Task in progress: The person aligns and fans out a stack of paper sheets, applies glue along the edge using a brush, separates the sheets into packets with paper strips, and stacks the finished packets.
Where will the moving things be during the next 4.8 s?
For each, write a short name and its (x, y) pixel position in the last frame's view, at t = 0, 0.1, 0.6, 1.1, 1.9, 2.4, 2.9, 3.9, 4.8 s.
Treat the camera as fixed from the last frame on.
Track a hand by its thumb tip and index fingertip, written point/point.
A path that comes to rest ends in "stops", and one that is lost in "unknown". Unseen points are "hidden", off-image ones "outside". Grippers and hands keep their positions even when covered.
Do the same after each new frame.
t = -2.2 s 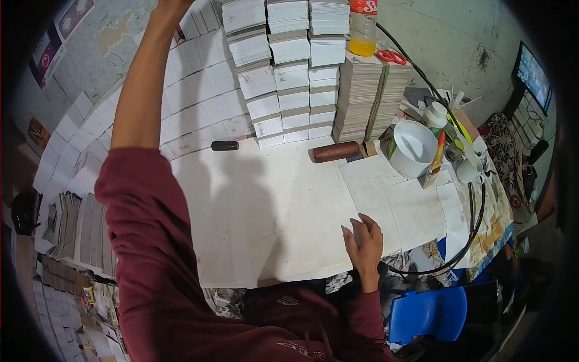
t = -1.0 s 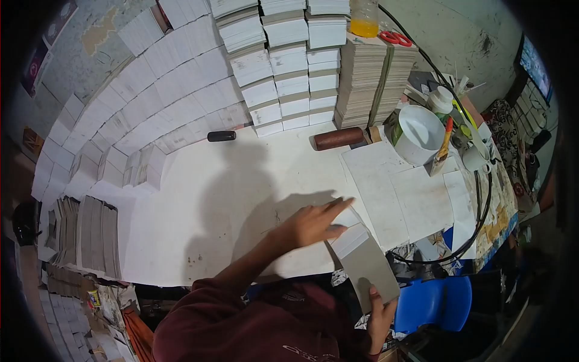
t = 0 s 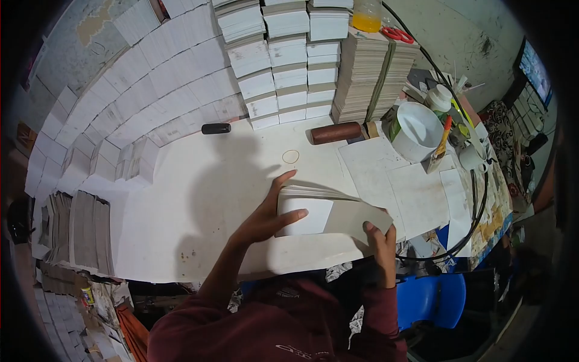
left hand: (306, 214)/(293, 173) (303, 229)/(291, 178) (305, 234)/(281, 175) (307, 233)/(286, 190) (298, 228)/(277, 189) (302, 226)/(314, 195) (315, 229)/(307, 203) (326, 220)/(323, 196) (318, 215)/(321, 193)
right hand: (369, 224)/(367, 215) (371, 225)/(378, 211) (384, 199)/(373, 212) (387, 218)/(380, 200) (373, 226)/(391, 202) (362, 235)/(378, 226) (362, 221)/(371, 198) (343, 217)/(359, 209) (359, 222)/(373, 204)

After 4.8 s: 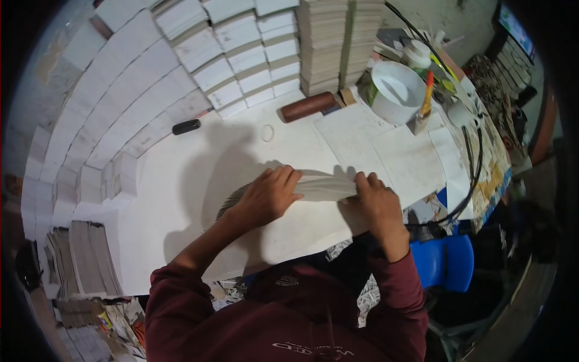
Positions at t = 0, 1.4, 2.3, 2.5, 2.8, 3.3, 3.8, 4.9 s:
stack of grey and white paper sheets: (306, 188) (311, 185) (411, 188) (416, 183) (426, 179) (424, 181) (429, 174) (420, 183)
brown wooden cylinder: (308, 107) (313, 106) hidden hidden hidden hidden (441, 181) (399, 205)
left hand: (300, 198)/(299, 175) (300, 198)/(294, 176) (419, 182)/(407, 186) (425, 177)/(412, 181) (442, 172)/(426, 177) (441, 157)/(447, 154) (432, 160)/(449, 156) (421, 167)/(433, 156)
right hand: (346, 199)/(358, 178) (311, 114)/(306, 97) (412, 194)/(434, 182) (419, 187)/(438, 176) (423, 184)/(439, 173) (418, 188)/(439, 175) (439, 187)/(436, 179) (382, 222)/(390, 213)

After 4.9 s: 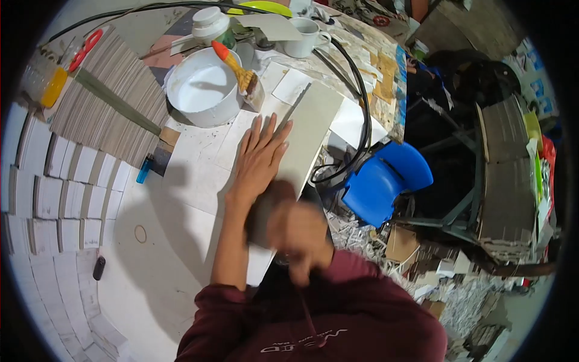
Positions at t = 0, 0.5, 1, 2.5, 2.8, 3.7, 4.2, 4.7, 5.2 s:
stack of grey and white paper sheets: (294, 163) (279, 190) (275, 205) (272, 199) (276, 192) (275, 201) (275, 197) (278, 196) (277, 190)
brown wooden cylinder: (284, 213) (301, 184) (258, 277) (197, 170) stops
glue brush with orange-tipped handle: (242, 76) (242, 76) (242, 76) (242, 76) (242, 76) (199, 53) (223, 52) (239, 59) (311, 64)
left hand: (283, 146)/(289, 122) (276, 165)/(281, 137) (267, 183)/(267, 153) (286, 150)/(293, 128) (282, 149)/(289, 130) (277, 151)/(286, 136) (280, 150)/(282, 136) (277, 154)/(279, 150) (284, 152)/(282, 144)
right hand: (275, 251)/(277, 235) (285, 245)/(284, 219) (260, 331)/(253, 307) (266, 260)/(264, 252) (310, 104)/(313, 90) (189, 45)/(204, 42) (213, 47)/(227, 44) (250, 69)/(237, 58) (314, 67)/(314, 54)

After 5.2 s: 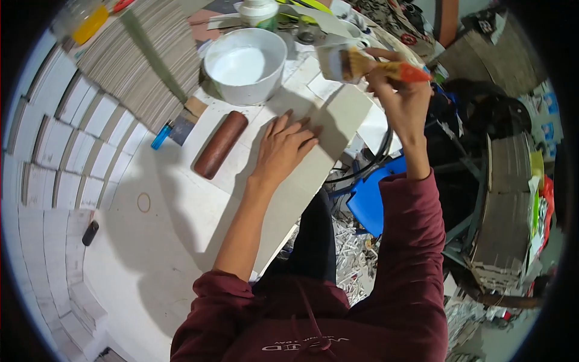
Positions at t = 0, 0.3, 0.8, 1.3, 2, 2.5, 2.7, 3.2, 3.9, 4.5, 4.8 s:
stack of grey and white paper sheets: (299, 179) (308, 172) (311, 166) (311, 167) (310, 168) (311, 169) (311, 170) (302, 180) (292, 190) stops
glue brush with orange-tipped handle: (364, 65) (383, 100) (376, 85) (367, 96) (390, 121) (398, 115) (391, 120) (384, 160) (341, 205) (333, 169) (374, 109)
left hand: (313, 143)/(312, 135) (314, 142)/(318, 128) (315, 142)/(318, 128) (314, 142)/(318, 128) (315, 142)/(316, 129) (314, 142)/(316, 128) (315, 142)/(317, 128) (310, 138)/(316, 128) (307, 128)/(311, 115) (277, 105)/(284, 94) (279, 105)/(285, 96)
right hand: (367, 68)/(368, 56) (390, 91)/(388, 94) (378, 82)/(383, 79) (366, 104)/(366, 96) (399, 118)/(402, 119) (405, 112)/(409, 116) (396, 116)/(400, 121) (389, 157)/(392, 159) (341, 216)/(350, 217) (338, 168)/(344, 173) (382, 105)/(384, 111)

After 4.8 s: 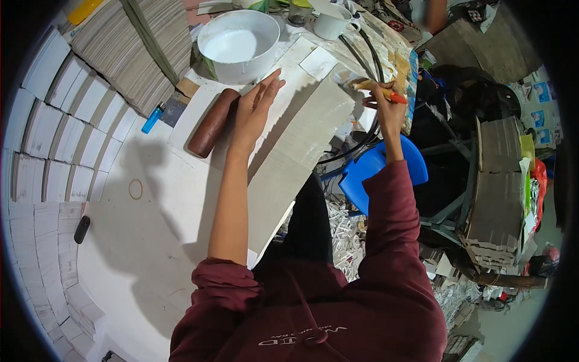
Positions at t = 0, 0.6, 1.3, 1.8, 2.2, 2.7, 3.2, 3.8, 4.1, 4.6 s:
stack of grey and white paper sheets: (291, 163) (291, 163) (291, 163) (291, 163) (291, 163) (291, 163) (272, 178) (269, 196) (258, 215) (251, 233)
glue brush with orange-tipped handle: (366, 86) (391, 110) (344, 96) (375, 50) (371, 61) (278, 39) (275, 43) stops
grey and white paper sheet: hidden hidden hidden hidden hidden hidden (189, 289) (185, 295) (184, 277) hidden
left hand: (276, 79)/(280, 72) (262, 73)/(273, 72) (246, 71)/(275, 71) (254, 73)/(277, 75) (259, 75)/(277, 73) (171, 126)/(215, 97) (187, 282)/(170, 268) (188, 309)/(164, 298) (189, 286)/(162, 276) (183, 334)/(156, 321)
right hand: (374, 82)/(376, 87) (381, 109)/(384, 99) (342, 95)/(349, 91) (370, 50)/(374, 46) (366, 62)/(371, 60) (273, 37)/(294, 24) (231, 284)/(221, 261) (236, 282)/(218, 265) (230, 294)/(212, 273) (214, 325)/(195, 303)

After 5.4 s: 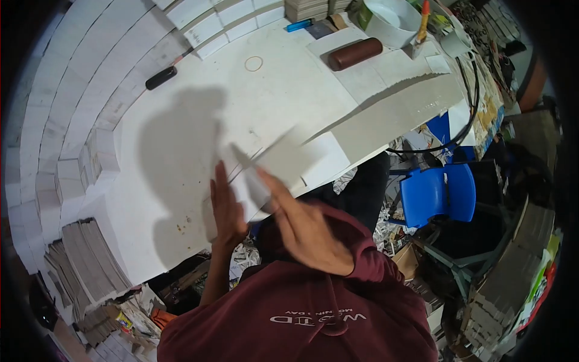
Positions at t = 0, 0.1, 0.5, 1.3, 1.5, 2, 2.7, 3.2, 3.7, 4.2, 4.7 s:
stack of grey and white paper sheets: (375, 125) (375, 125) (380, 122) (373, 123) (370, 125) (374, 117) (378, 117) (378, 117) (385, 117) (388, 114) (391, 115)
grey and white paper sheet: (267, 174) (248, 198) (263, 177) hidden hidden hidden hidden hidden hidden hidden hidden
grey and white paper sheet: hidden hidden hidden hidden (257, 195) (264, 183) hidden hidden hidden hidden hidden
grey and white paper sheet: hidden hidden hidden hidden hidden hidden (279, 177) (264, 193) (271, 178) hidden hidden
grey and white paper sheet: hidden hidden hidden hidden hidden hidden hidden hidden hidden (313, 150) (284, 167)
left hand: (261, 198)/(228, 166) (215, 200)/(196, 173) (255, 188)/(235, 161) (261, 181)/(235, 155) (246, 194)/(224, 165) (242, 181)/(230, 156) (243, 196)/(227, 172) (241, 199)/(225, 167) (251, 184)/(231, 156) (259, 188)/(244, 159) (264, 183)/(260, 154)
right hand: (278, 215)/(265, 179) (275, 205)/(278, 165) (312, 183)/(314, 151) (318, 177)/(317, 147) (280, 209)/(275, 168) (319, 183)/(316, 147) (295, 202)/(291, 159) (305, 186)/(313, 145) (329, 170)/(327, 135) (312, 193)/(306, 150) (323, 172)/(335, 134)

